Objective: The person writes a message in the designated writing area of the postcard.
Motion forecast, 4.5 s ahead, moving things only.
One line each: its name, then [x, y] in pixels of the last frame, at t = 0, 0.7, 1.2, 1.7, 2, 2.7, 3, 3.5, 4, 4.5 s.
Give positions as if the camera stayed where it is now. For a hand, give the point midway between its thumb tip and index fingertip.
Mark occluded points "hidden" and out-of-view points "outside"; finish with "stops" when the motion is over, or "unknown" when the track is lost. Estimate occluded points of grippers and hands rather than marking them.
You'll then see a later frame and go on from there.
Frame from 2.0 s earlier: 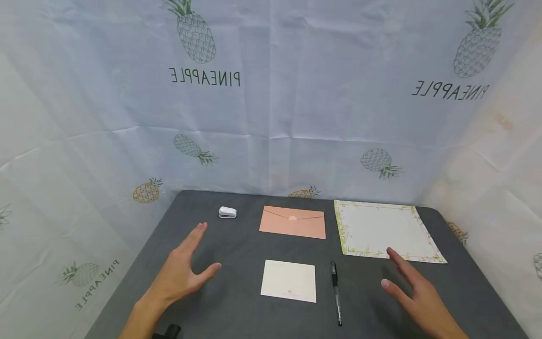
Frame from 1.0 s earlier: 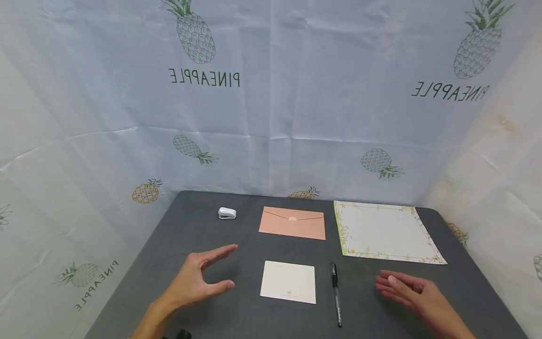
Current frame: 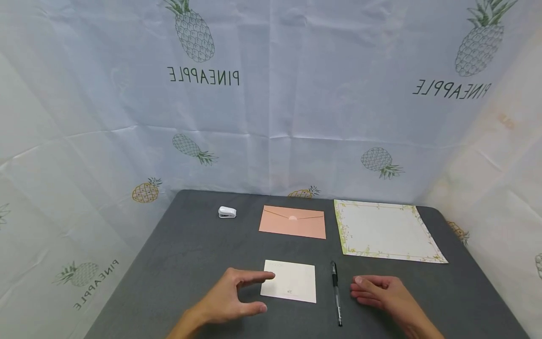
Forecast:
clear pen with black grip: [337, 296] [337, 296] [337, 295] [338, 296] [335, 291] [323, 287] [320, 292] [316, 294] [313, 290] [312, 281]
black pen cap: [335, 269] [335, 269] [334, 269] [329, 268] [320, 266] [305, 272] [297, 284] [293, 290] [286, 285] [282, 279]
left hand: [269, 295] [287, 314] [296, 321] [295, 318] [294, 304] [300, 289] [301, 287] [300, 293] [293, 291] [290, 287]
right hand: [356, 284] [343, 288] [336, 294] [337, 293] [332, 291] [323, 293] [319, 296] [315, 300] [315, 296] [319, 285]

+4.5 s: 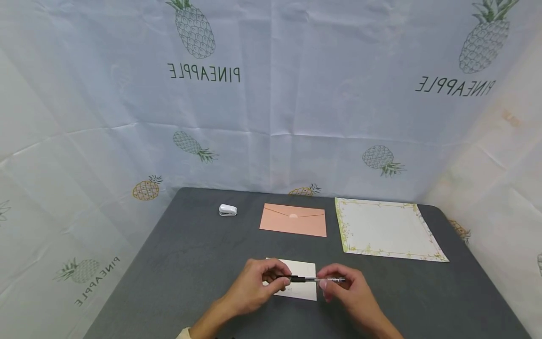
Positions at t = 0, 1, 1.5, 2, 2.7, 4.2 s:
clear pen with black grip: [313, 280] [318, 288] [318, 289] [355, 282] [354, 276] [353, 272]
black pen cap: [283, 277] [286, 283] [285, 284] [252, 256] [254, 258] [233, 261]
left hand: [291, 285] [297, 290] [295, 293] [257, 264] [260, 265] [234, 262]
right hand: [319, 283] [303, 288] [303, 292] [333, 282] [336, 271] [335, 268]

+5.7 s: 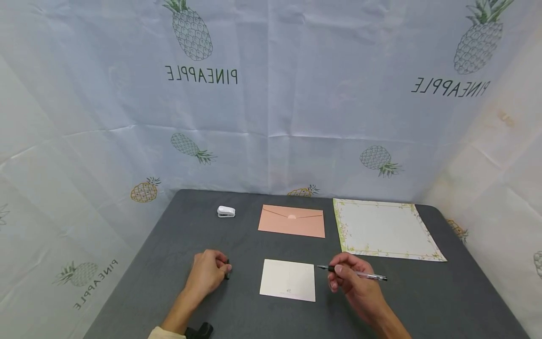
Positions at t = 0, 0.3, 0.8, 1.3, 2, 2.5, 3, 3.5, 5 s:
clear pen with black grip: [352, 273] [355, 272] [355, 267] [345, 258] [327, 253] [313, 255] [305, 261] [305, 264] [303, 269]
left hand: [226, 269] [226, 261] [246, 258] [265, 275] [271, 284] [278, 284] stops
right hand: [336, 269] [338, 268] [337, 263] [329, 255] [309, 252] [296, 255] [291, 264] [291, 266] [288, 271]

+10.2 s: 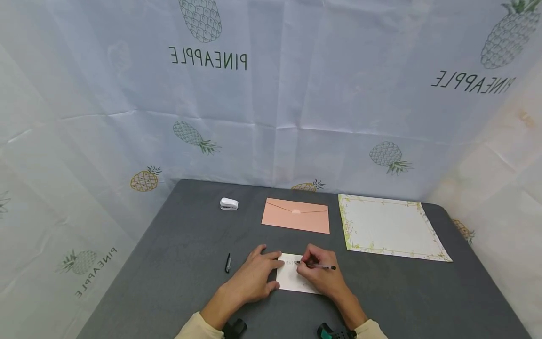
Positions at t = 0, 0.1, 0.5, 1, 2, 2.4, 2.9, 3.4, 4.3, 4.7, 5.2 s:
clear pen with black grip: [316, 266] [315, 266] [317, 265] [316, 266] [322, 264] [320, 264] [320, 264] [320, 266] [320, 266] [322, 265] [326, 261]

